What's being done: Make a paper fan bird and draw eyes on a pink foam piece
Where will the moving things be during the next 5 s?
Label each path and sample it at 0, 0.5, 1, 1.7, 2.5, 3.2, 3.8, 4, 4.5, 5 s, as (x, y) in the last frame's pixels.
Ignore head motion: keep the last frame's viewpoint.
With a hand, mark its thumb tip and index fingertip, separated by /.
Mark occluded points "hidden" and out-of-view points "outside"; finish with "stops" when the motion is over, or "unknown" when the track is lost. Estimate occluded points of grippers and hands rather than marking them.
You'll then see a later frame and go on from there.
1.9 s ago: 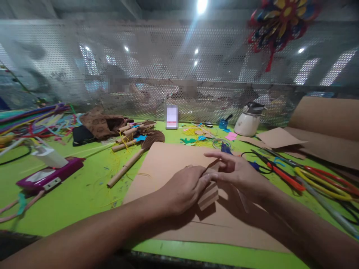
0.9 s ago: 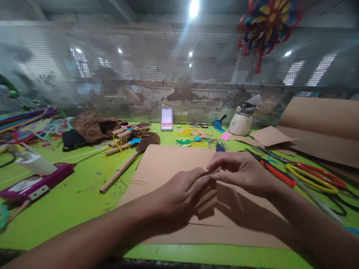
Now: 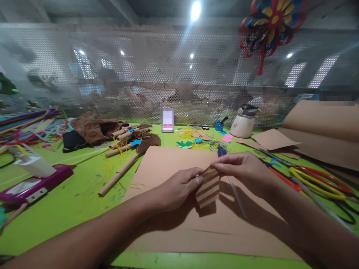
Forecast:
pleated brown paper piece: (208, 188) (205, 195) (205, 193) (208, 194) (206, 187) (204, 175) (207, 177) (207, 176) (205, 179) (204, 177)
left hand: (209, 179)/(215, 183) (208, 178)/(209, 188) (209, 180)/(212, 185) (206, 179)/(211, 184) (205, 177)/(201, 184) (204, 174)/(212, 174) (207, 184)/(215, 186) stops
right hand: (215, 167)/(212, 169) (209, 177)/(207, 170) (208, 178)/(206, 168) (208, 174)/(206, 157) (210, 162)/(212, 175) (204, 176)/(207, 186) (202, 178)/(203, 191) (201, 176)/(200, 189) (203, 179)/(207, 192) (200, 176)/(203, 193)

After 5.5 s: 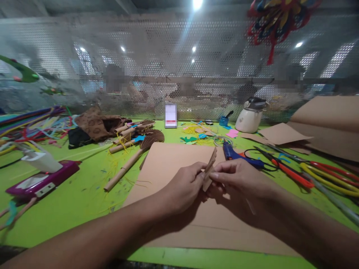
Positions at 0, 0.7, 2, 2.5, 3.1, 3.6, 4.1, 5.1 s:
pleated brown paper piece: (209, 170) (212, 163) (209, 173) (214, 161) (217, 162) (215, 161) (211, 155) (214, 166)
left hand: (213, 172)/(218, 181) (213, 173)/(220, 174) (210, 175)/(219, 187) (213, 172)/(215, 182) (213, 175)/(216, 186) (217, 174)/(212, 185) (211, 167)/(211, 180) (206, 177)/(207, 187)
right hand: (208, 176)/(214, 188) (205, 172)/(208, 179) (211, 171)/(213, 177) (208, 165)/(220, 174) (207, 168)/(214, 174) (220, 152)/(230, 164) (236, 137)/(233, 150) (204, 178)/(202, 183)

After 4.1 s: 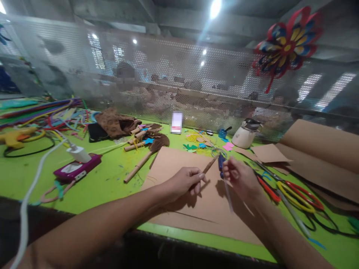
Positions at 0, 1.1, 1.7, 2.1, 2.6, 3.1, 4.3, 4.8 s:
pleated brown paper piece: (209, 167) (210, 175) (200, 182) (216, 161) (211, 161) (208, 165) (206, 170) (158, 118)
left hand: (208, 176)/(207, 184) (203, 182)/(203, 189) (205, 180)/(201, 187) (204, 171)/(209, 181) (210, 177)/(207, 183) (208, 180)/(201, 182) (211, 188)/(207, 195) (171, 129)/(173, 132)
right hand: (228, 157)/(225, 165) (202, 183)/(200, 186) (202, 188)/(196, 184) (209, 171)/(205, 172) (209, 174)/(202, 174) (210, 171)/(207, 172) (205, 176)/(204, 178) (177, 157)/(175, 159)

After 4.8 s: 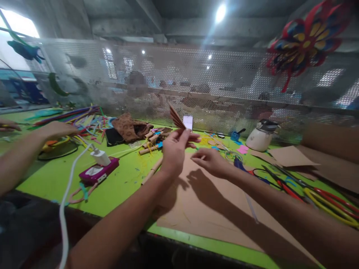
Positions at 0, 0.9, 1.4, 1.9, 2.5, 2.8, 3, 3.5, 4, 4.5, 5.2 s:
pleated brown paper piece: (177, 120) (162, 160) (160, 158) (153, 145) (203, 148) (211, 153) (213, 150) (212, 151) (211, 151) (212, 159) (199, 154)
pleated brown paper piece: hidden hidden hidden hidden (210, 181) (215, 178) (221, 169) (216, 166) (217, 168) (220, 165) (219, 162)
left hand: (191, 131)/(192, 133) (160, 168)/(157, 172) (159, 165)/(155, 171) (157, 157)/(155, 160) (208, 163)/(202, 166) (216, 166)/(212, 168) (217, 165)/(215, 167) (214, 165)/(213, 167) (216, 165)/(216, 168) (214, 169)/(211, 172) (202, 173)/(205, 169)
right hand: (193, 159)/(192, 162) (166, 165)/(167, 161) (164, 174)/(164, 170) (161, 167)/(160, 168) (219, 183)/(205, 179) (218, 184)/(209, 176) (218, 185)/(209, 180) (217, 189)/(209, 184) (214, 174)/(213, 183) stops

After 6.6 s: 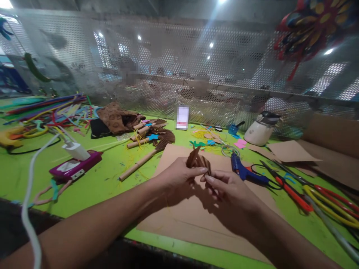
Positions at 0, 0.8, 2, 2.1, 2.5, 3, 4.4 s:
pleated brown paper piece: (205, 167) (201, 165) (201, 164) (201, 164) (202, 165) (198, 161) (203, 155)
left hand: (212, 172)/(203, 178) (206, 165)/(200, 172) (207, 167)/(200, 172) (208, 168)/(202, 172) (209, 170)/(204, 175) (205, 164)/(196, 169) (208, 170)/(202, 175)

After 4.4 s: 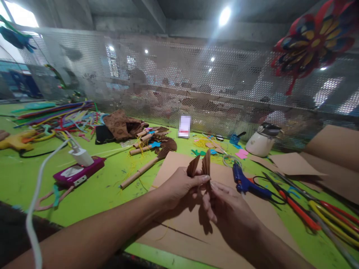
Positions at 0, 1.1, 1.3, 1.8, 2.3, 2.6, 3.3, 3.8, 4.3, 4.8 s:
pleated brown paper piece: (193, 167) (195, 169) (195, 169) (202, 187) (206, 166) (209, 166) (209, 174) (206, 170) stops
pleated brown paper piece: (206, 164) (207, 164) (206, 164) (211, 184) (222, 176) (221, 178) (221, 182) (219, 172) (219, 172) (222, 171)
left hand: (212, 180)/(205, 186) (213, 182)/(209, 187) (212, 181)/(205, 187) (218, 203)/(218, 202) (213, 182)/(207, 188) (218, 182)/(213, 190) (221, 197)/(220, 196) (221, 192)/(221, 193) (220, 190)/(220, 192) (218, 189)/(217, 187)
right hand: (211, 185)/(207, 197) (207, 189)/(201, 196) (208, 185)/(210, 196) (211, 185)/(210, 188) (233, 167)/(232, 174) (229, 169)/(227, 177) (224, 172)/(227, 182) (214, 182)/(214, 188) (214, 181)/(214, 191) (216, 182)/(209, 182)

